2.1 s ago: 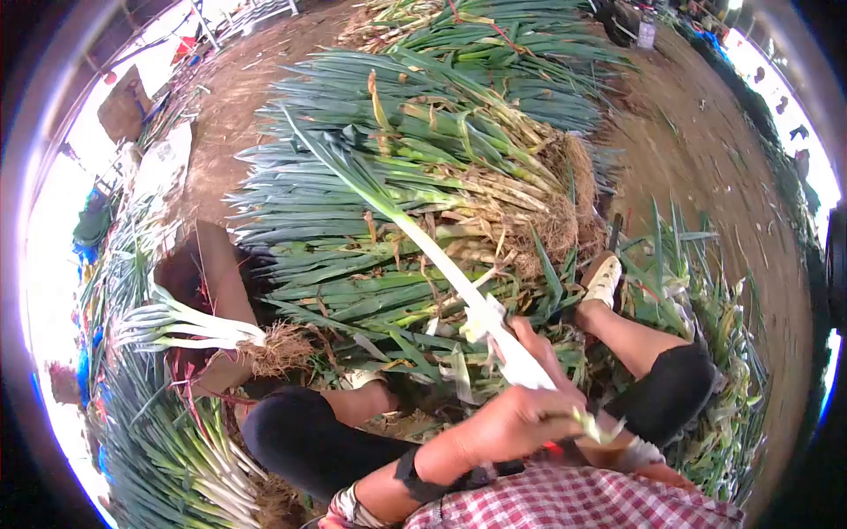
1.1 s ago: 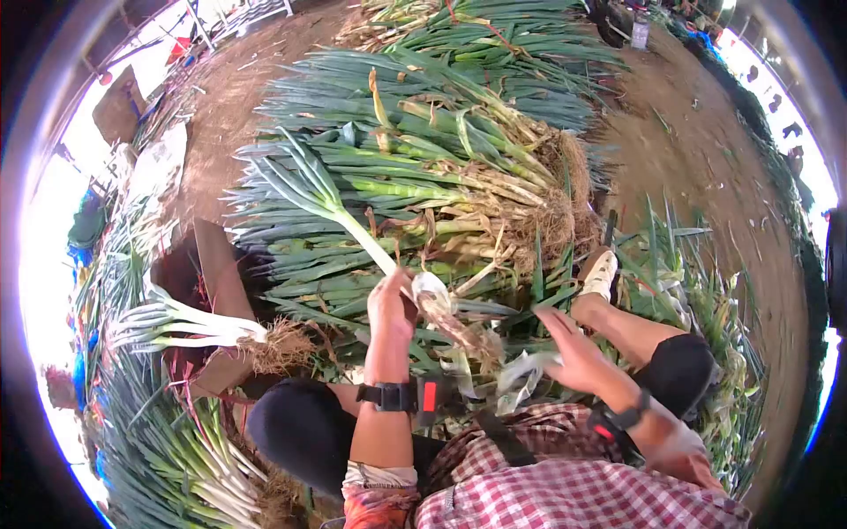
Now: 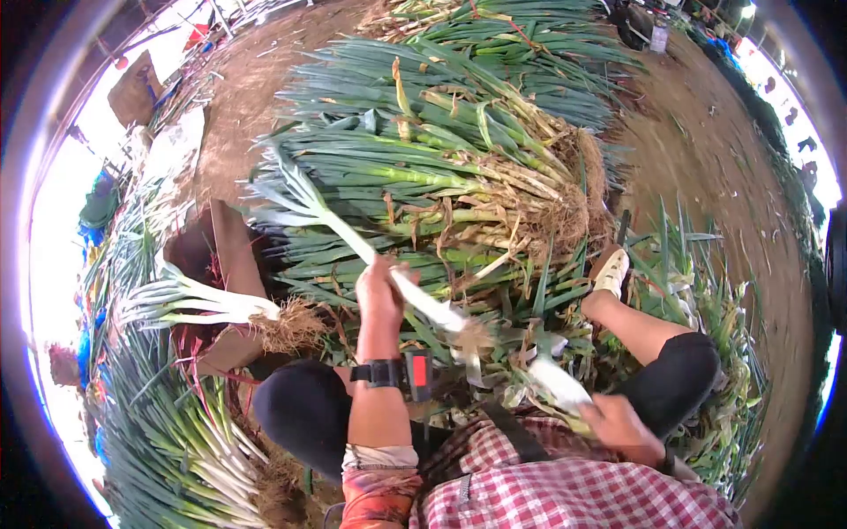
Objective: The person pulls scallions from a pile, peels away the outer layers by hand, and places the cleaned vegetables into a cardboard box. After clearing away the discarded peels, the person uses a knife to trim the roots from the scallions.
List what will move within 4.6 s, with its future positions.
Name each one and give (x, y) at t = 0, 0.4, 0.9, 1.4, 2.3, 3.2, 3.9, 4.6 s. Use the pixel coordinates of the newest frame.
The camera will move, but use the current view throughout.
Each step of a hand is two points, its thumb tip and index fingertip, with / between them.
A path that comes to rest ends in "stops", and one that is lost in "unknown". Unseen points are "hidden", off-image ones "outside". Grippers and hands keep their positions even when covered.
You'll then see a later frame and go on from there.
thick scallion: (368, 257) (379, 260) (376, 260) (322, 247) (225, 304) hidden hidden hidden
slender scallion: hidden hidden hidden hidden hidden (499, 283) (451, 304) (447, 304)
left hand: (377, 254)/(388, 260) (394, 277)/(406, 279) (393, 278)/(405, 279) (357, 262)/(358, 273) (192, 267)/(196, 261) (484, 284)/(488, 276) (425, 286)/(437, 285) (490, 338)/(488, 349)
right hand: (578, 408)/(586, 412) (433, 288)/(430, 303) (433, 282)/(428, 298) (520, 307)/(524, 317) (487, 330)/(496, 324) (576, 344)/(577, 327) (506, 356)/(509, 358) (490, 333)/(485, 354)

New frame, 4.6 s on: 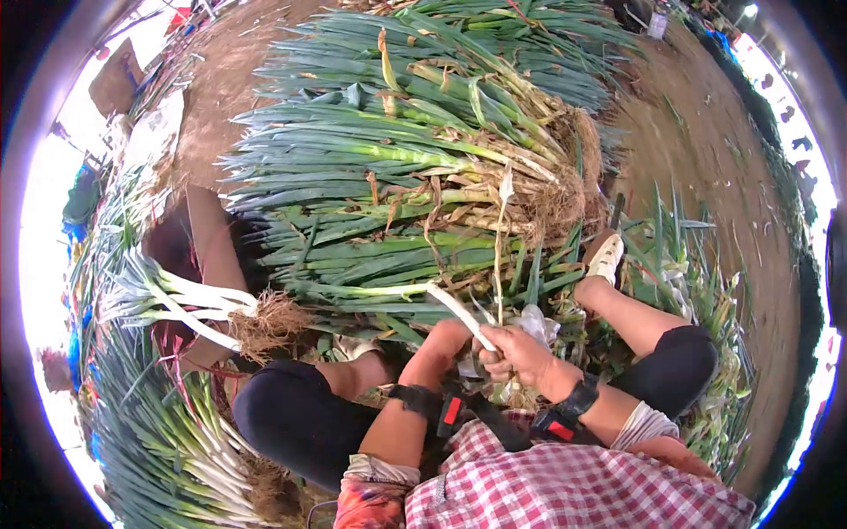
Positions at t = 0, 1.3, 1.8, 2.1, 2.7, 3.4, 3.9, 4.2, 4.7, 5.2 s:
slender scallion: (437, 294) (426, 299) (434, 304) (434, 300) (454, 232) (657, 164) (551, 153) (436, 291) (387, 284) (158, 310)
scallion outer leaf: hidden hidden hidden hidden (422, 238) (451, 327) hidden hidden hidden hidden
left hand: (482, 329)/(480, 341) (411, 295)/(419, 294) (419, 298)/(427, 303) (408, 292)/(411, 289) (435, 283)/(441, 286) (411, 358)/(403, 358) (530, 276)/(519, 248) (436, 287)/(449, 288) (367, 254)/(368, 249) (122, 282)/(123, 268)
right hand: (484, 327)/(479, 349) (459, 334)/(461, 348) (460, 333)/(465, 345) (464, 329)/(470, 344) (450, 211)/(441, 228) (709, 104)/(696, 100) (554, 113)/(534, 128) (473, 308)/(468, 323) (502, 370)/(502, 361) (300, 356)/(292, 333)

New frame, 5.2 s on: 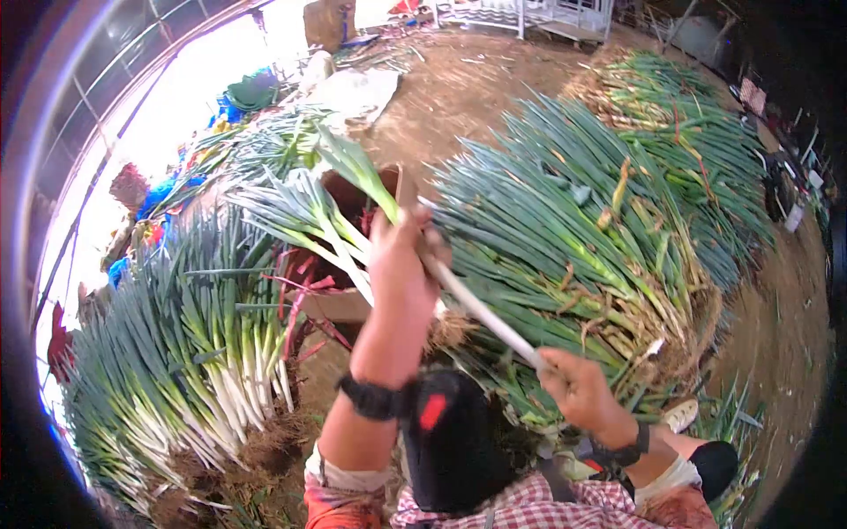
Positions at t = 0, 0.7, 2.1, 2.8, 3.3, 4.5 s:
bunch of peeled scallions: (337, 238) (337, 238) (354, 263) (260, 262) (163, 345) (179, 354)
red plastic tie strip: hidden hidden (273, 312) (237, 313) (221, 314) (237, 312)
left hand: (408, 213)/(408, 201) (246, 147)/(254, 148) (334, 262)/(352, 253) (210, 275)/(221, 257) (182, 370)/(158, 363) (225, 372)/(215, 379)
right hand: (542, 373)/(542, 355) (370, 141)/(384, 133) (373, 317)/(377, 289) (312, 422)/(304, 342) (347, 371)/(353, 358) (349, 382)/(347, 379)

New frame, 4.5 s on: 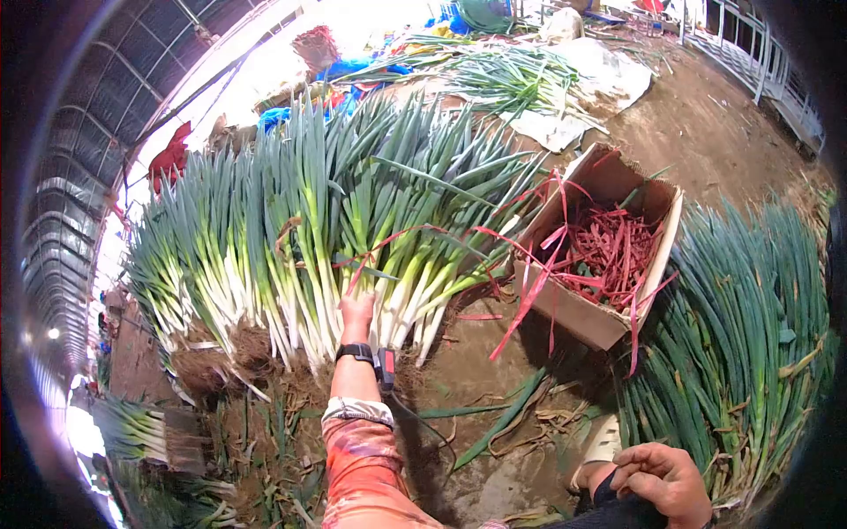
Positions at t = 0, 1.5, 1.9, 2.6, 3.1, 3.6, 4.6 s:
red plastic tie strip: (417, 230) (548, 242) (532, 225) (559, 205) (601, 237) hidden hidden
left hand: (373, 294)/(352, 292) (596, 273)/(582, 268) (549, 272)/(533, 242) (605, 255)/(579, 226) (605, 242)/(598, 241) (569, 355)/(568, 346) outside
right hand: (633, 474)/(620, 460) (670, 474)/(651, 462) (693, 474)/(673, 463) (707, 465)/(686, 460) unknown

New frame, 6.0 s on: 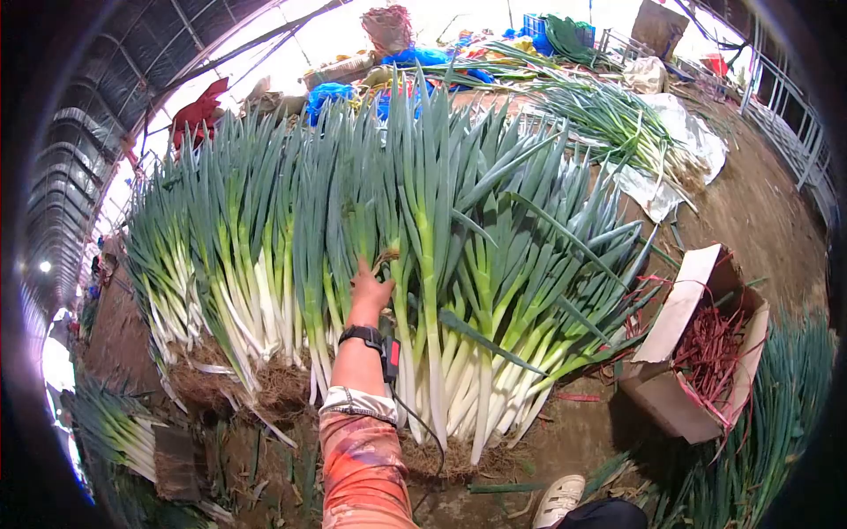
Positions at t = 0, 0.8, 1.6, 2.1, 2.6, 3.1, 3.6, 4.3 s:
dry brown leaf: (385, 259) (724, 409) hidden hidden hidden hidden hidden hidden
left hand: (387, 275)/(363, 255) (749, 372)/(740, 344) unknown
right hand: (653, 359)/(653, 361) outside unknown

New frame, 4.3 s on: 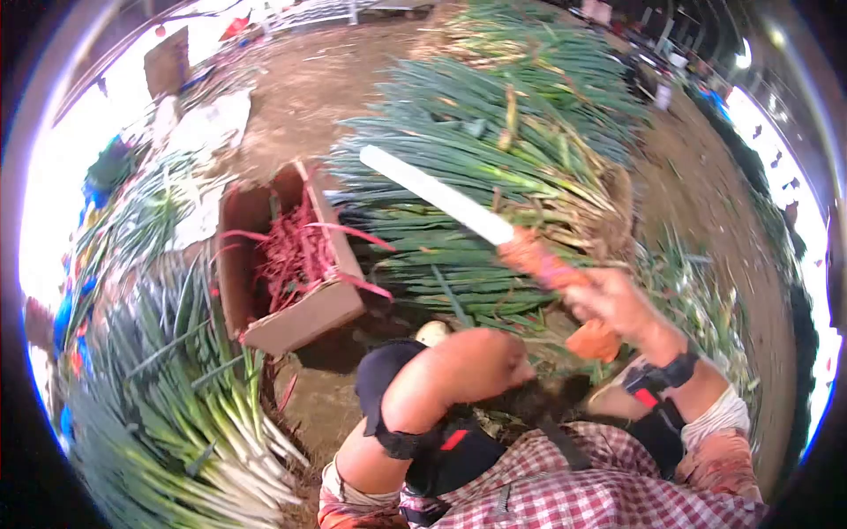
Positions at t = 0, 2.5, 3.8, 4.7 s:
long orange-handled knife: (507, 239) hidden (325, 257) (325, 257)
handful of unpeeled scallions: hidden hidden (599, 169) (557, 187)
left hand: (525, 372)/(512, 361) (588, 314)/(572, 313) (512, 265)/(509, 265) (552, 385)/(545, 391)
right hand: (571, 288)/(572, 300) (737, 269)/(743, 263) (709, 271)/(698, 265) (573, 206)/(576, 198)

